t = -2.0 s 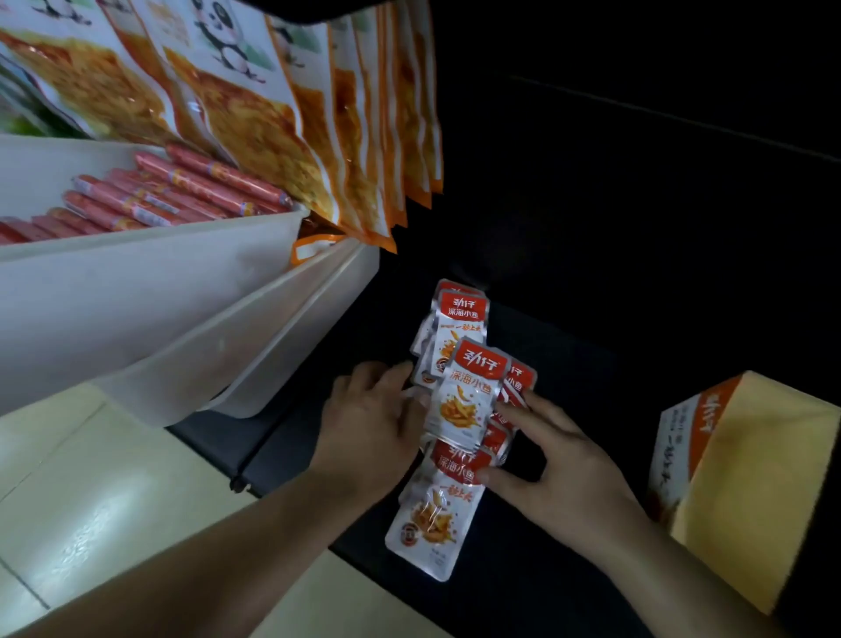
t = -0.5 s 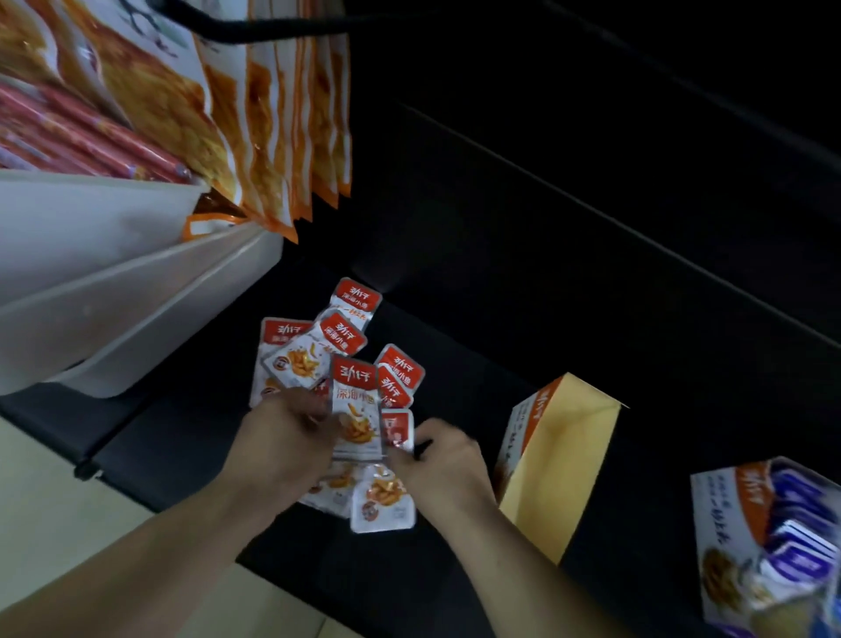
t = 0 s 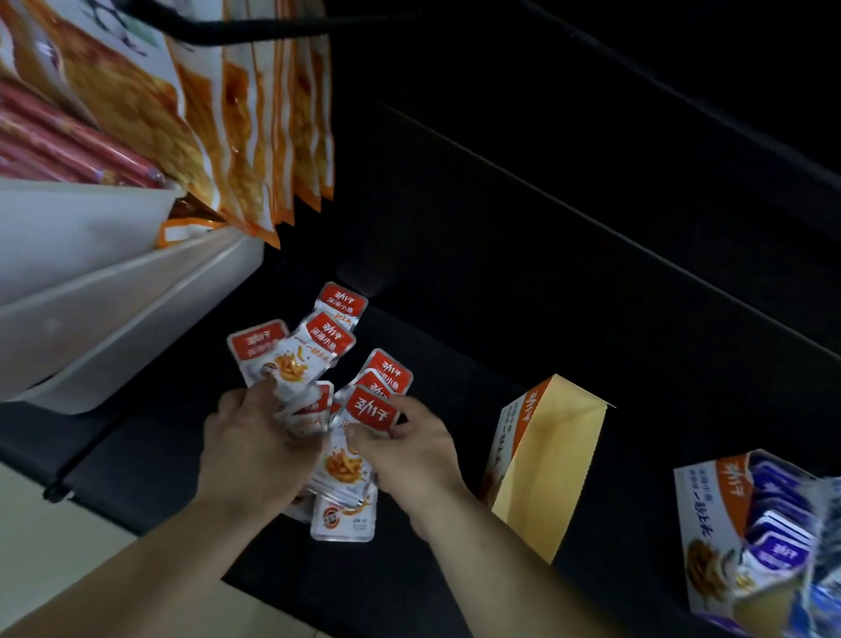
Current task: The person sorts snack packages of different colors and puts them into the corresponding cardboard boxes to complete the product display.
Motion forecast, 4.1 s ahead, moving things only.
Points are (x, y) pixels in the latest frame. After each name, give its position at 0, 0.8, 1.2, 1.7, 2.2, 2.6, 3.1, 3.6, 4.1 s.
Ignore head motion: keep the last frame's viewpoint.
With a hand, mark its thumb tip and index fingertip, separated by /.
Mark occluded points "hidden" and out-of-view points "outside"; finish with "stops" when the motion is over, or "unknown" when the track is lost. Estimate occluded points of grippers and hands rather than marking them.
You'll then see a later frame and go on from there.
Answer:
bunch of red snack packets: (348, 454) (365, 443) (385, 421) (564, 396) (613, 438) (565, 431) (557, 449) (569, 419) (566, 434)
orange and white cardboard display box: (547, 460) (547, 460) (547, 460) (547, 460) (547, 460) (547, 460) (547, 460) (559, 472) (562, 483)
left hand: (333, 443)/(291, 393) (370, 428)/(373, 409) (383, 424)/(403, 378) (543, 441)/(548, 376) (584, 471)/(592, 426) (553, 443)/(553, 396) (548, 445)/(569, 387) (517, 463)/(537, 440) (522, 473)/(538, 447)
right hand: (345, 425)/(368, 402) (362, 436)/(390, 387) (390, 426)/(431, 341) (553, 424)/(659, 297) (603, 464)/(634, 428) (580, 453)/(591, 421) (551, 461)/(575, 431) (558, 427)/(591, 394) (573, 421)/(595, 413)

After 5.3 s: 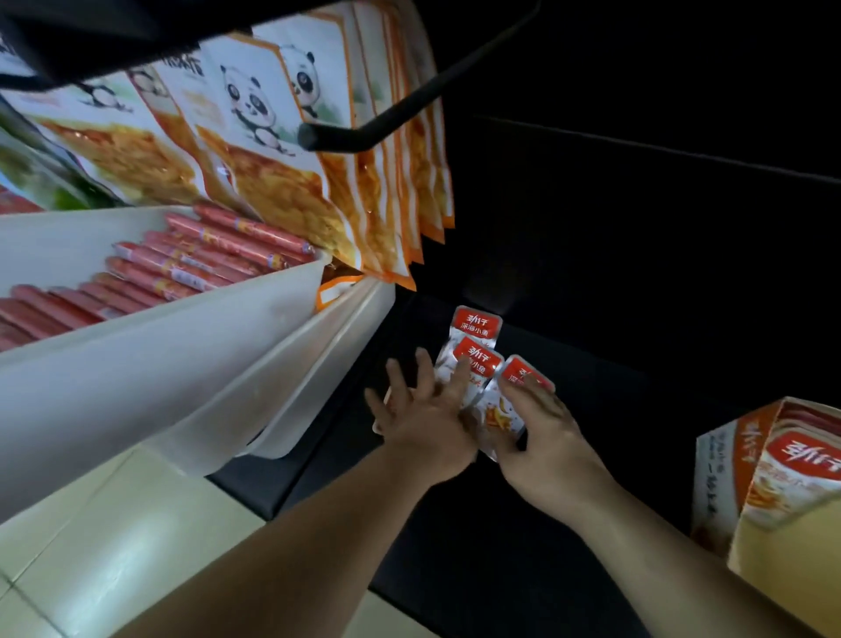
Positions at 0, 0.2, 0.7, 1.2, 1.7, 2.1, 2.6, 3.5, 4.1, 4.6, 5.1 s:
bunch of red snack packets: (476, 392) (490, 427) (484, 474) (498, 455) (513, 470) (523, 499) (588, 466) outside outside (835, 513) (774, 546)
red snack packet: (473, 334) (473, 334) (473, 334) (473, 334) (485, 378) (521, 387) (763, 394) (821, 440) outside stops
left hand: (474, 413)/(462, 349) (497, 453)/(470, 390) (439, 467)/(412, 449) (497, 429)/(465, 421) (533, 466)/(532, 440) (526, 494)/(535, 464) (598, 467)/(573, 410) (822, 503)/outside (808, 546)/outside (805, 533)/(817, 443) (744, 527)/(728, 441)
right hand: (485, 426)/(499, 368) (519, 431)/(523, 380) (485, 473)/(501, 405) (520, 473)/(498, 408) (517, 476)/(521, 396) (533, 392)/(539, 380) (786, 417)/(815, 391) outside outside outside (784, 542)/outside

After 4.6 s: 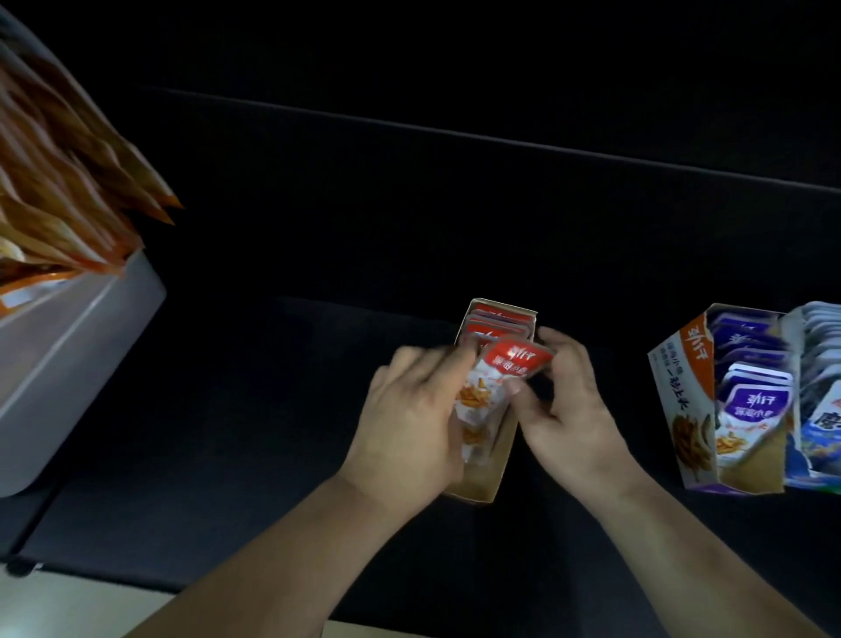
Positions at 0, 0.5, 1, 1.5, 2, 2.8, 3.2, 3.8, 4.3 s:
bunch of red snack packets: (493, 388) (470, 426) (466, 427) (472, 430) (479, 438) (479, 417) (493, 412) (493, 380) (506, 387)
left hand: (465, 408)/(473, 339) (447, 418)/(436, 355) (448, 422)/(440, 363) (442, 428)/(449, 390) (447, 430)/(451, 402) (453, 423)/(452, 375) (458, 434)/(460, 380) (476, 411)/(471, 353) (521, 382)/(518, 334)
right hand: (507, 387)/(520, 348) (475, 421)/(504, 340) (455, 436)/(497, 378) (454, 427)/(507, 374) (462, 454)/(479, 396) (494, 403)/(552, 342) (471, 465)/(473, 454) (479, 413)/(486, 395) (487, 413)/(491, 416)

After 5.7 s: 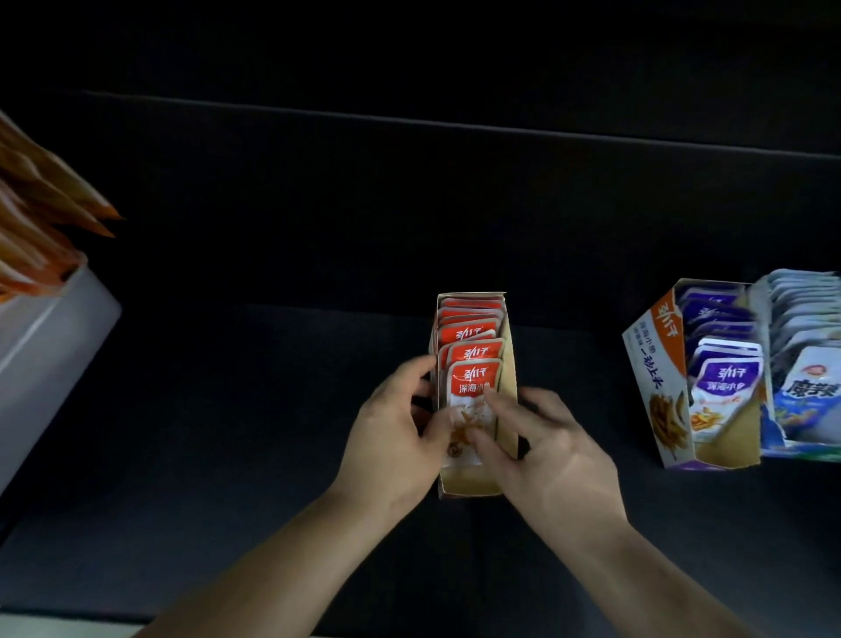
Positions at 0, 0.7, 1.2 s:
bunch of red snack packets: (470, 313) (576, 307) (611, 299)
bunch of red snack packets: (470, 401) (587, 393) (626, 381)
red snack packet: (469, 333) (588, 327) (625, 318)
orange and white cardboard display box: (474, 395) (585, 386) (620, 376)
left hand: (460, 408)/(447, 351) (581, 402)/(558, 335) (616, 388)/(589, 329)
right hand: (473, 439)/(485, 392) (600, 413)/(607, 393) (643, 407)/(647, 389)

